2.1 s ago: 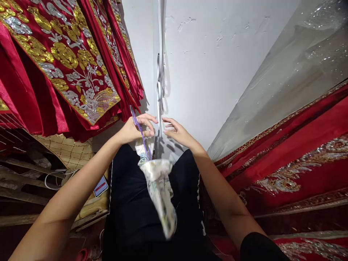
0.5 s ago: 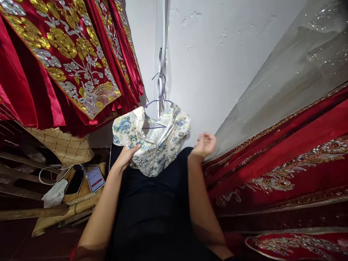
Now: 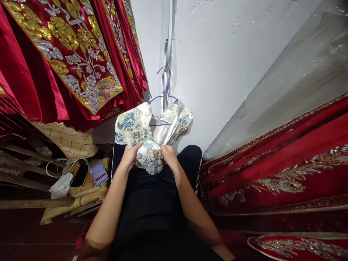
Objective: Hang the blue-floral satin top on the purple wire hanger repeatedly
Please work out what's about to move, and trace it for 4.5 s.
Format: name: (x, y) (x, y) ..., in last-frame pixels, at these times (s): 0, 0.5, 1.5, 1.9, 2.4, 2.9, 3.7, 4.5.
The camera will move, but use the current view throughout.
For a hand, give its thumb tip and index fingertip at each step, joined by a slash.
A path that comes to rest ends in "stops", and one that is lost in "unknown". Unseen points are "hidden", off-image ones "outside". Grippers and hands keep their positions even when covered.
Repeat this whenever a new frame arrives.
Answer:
blue-floral satin top: (151, 139) (167, 135) (162, 138) (155, 134) (173, 134) (176, 135) (171, 148) (153, 145)
purple wire hanger: (164, 104) (164, 104) (164, 104) (164, 104) (164, 104) (164, 104) (164, 104) (173, 105)
left hand: (142, 143)/(139, 139) (154, 155)/(155, 155) (160, 119)/(160, 111) (119, 102)/(120, 106) (147, 143)/(143, 143) (167, 139)/(168, 138) (155, 151)/(149, 155) (132, 120)/(126, 123)
right hand: (160, 145)/(160, 153) (154, 148)/(155, 157) (163, 109)/(162, 121) (159, 133)/(159, 140) (158, 152)/(160, 157) (171, 128)/(162, 130) (191, 127)/(188, 118) (178, 128)/(180, 131)

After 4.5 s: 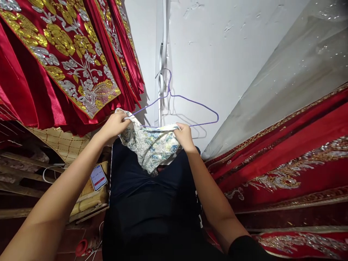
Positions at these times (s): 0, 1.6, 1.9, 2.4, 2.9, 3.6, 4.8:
blue-floral satin top: (152, 146) (166, 139) (168, 135) (143, 166) (135, 152) (161, 134) (156, 131)
purple wire hanger: (171, 107) (161, 100) (166, 94) (140, 123) (121, 124) hidden (162, 106)
left hand: (130, 122)/(125, 126) (140, 106)/(141, 102) (138, 99)/(140, 98) (150, 135)/(152, 137) (116, 127)/(119, 136) (152, 139)/(154, 130) (166, 149)/(159, 145)

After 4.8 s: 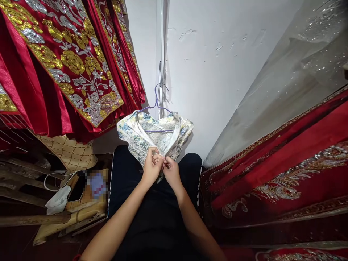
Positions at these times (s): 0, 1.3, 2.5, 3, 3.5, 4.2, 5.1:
blue-floral satin top: (156, 139) (157, 147) (157, 153) (138, 164) (162, 161) (161, 155) (153, 155)
purple wire hanger: (156, 115) (156, 115) (156, 115) (156, 115) (156, 115) (156, 115) (164, 118)
left hand: (165, 156)/(158, 153) (156, 126)/(147, 128) (129, 122)/(130, 125) (126, 155)/(129, 152) (164, 149)/(168, 144) (135, 160)/(131, 158) (137, 120)/(141, 117)
right hand: (161, 163)/(165, 166) (159, 126)/(157, 126) (193, 151)/(194, 158) (157, 149)/(154, 157) (161, 142)/(161, 143) (176, 131)/(173, 127) (174, 144)/(172, 130)

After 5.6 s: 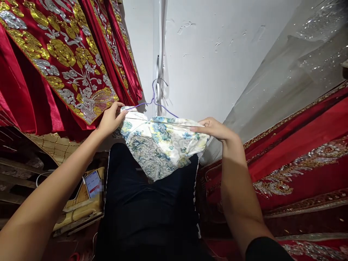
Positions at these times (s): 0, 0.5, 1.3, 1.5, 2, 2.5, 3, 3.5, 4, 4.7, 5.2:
blue-floral satin top: (160, 144) (158, 143) (142, 190) (116, 197) (165, 138) (160, 147) (148, 143) (152, 141) (155, 137) (157, 144) (154, 137)
purple wire hanger: (153, 109) (152, 106) (129, 131) (129, 144) (186, 102) (172, 107) (160, 111) stops
left hand: (127, 112)/(126, 108) (130, 113)/(132, 115) (146, 131)/(149, 131) (151, 145)/(136, 145) (117, 124)/(133, 128) (137, 148)/(139, 146) (141, 151)/(145, 150) (146, 160)/(137, 152) (162, 167)/(160, 168) (157, 120)/(158, 121) (120, 134)/(119, 140)
right hand: (193, 131)/(195, 133) (190, 130)/(182, 126) (163, 130)/(158, 121) (163, 128)/(160, 127) (223, 117)/(215, 120) unknown

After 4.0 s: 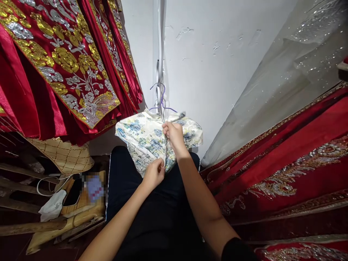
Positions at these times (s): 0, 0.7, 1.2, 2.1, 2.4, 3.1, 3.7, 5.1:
blue-floral satin top: (157, 139) (158, 146) (155, 140) (162, 163) (160, 163) (150, 155) (151, 155) (161, 144)
purple wire hanger: (162, 109) (162, 109) (162, 109) (162, 109) (162, 109) (162, 109) (169, 116) (159, 110)
left hand: (164, 169)/(162, 171) (158, 122)/(159, 124) (122, 137)/(120, 143) (162, 148)/(162, 152) (163, 148)/(164, 139) (120, 151)/(123, 153) (136, 124)/(144, 117) (131, 118)/(128, 121)
right hand: (166, 122)/(164, 127) (161, 126)/(159, 133) (157, 146)/(157, 153) (164, 147)/(163, 154) (165, 138)/(159, 145) (166, 132)/(168, 137) (169, 137)/(169, 137) (195, 126)/(186, 126)

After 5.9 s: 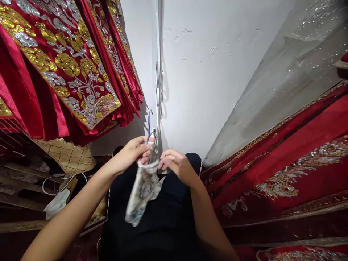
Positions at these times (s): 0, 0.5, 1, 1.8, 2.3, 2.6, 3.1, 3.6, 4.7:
blue-floral satin top: (144, 185) (140, 160) (158, 144) (160, 142) (161, 143) (165, 141) (157, 147) (160, 144) (153, 159)
purple wire hanger: (148, 136) (127, 131) (154, 104) (152, 112) stops
left hand: (155, 144)/(156, 142) (124, 124)/(124, 127) (152, 142)/(153, 136) (152, 167)/(160, 164) (148, 127)/(140, 123) (148, 117)/(140, 113) (161, 124)/(154, 123) (156, 148)/(153, 145) (128, 146)/(129, 145)
right hand: (163, 159)/(162, 161) (173, 140)/(170, 148) (195, 109)/(192, 115) (154, 169)/(154, 166) (158, 166)/(163, 169) (166, 174)/(172, 173) (164, 123)/(162, 119) (180, 115)/(178, 117) (180, 143)/(178, 143)

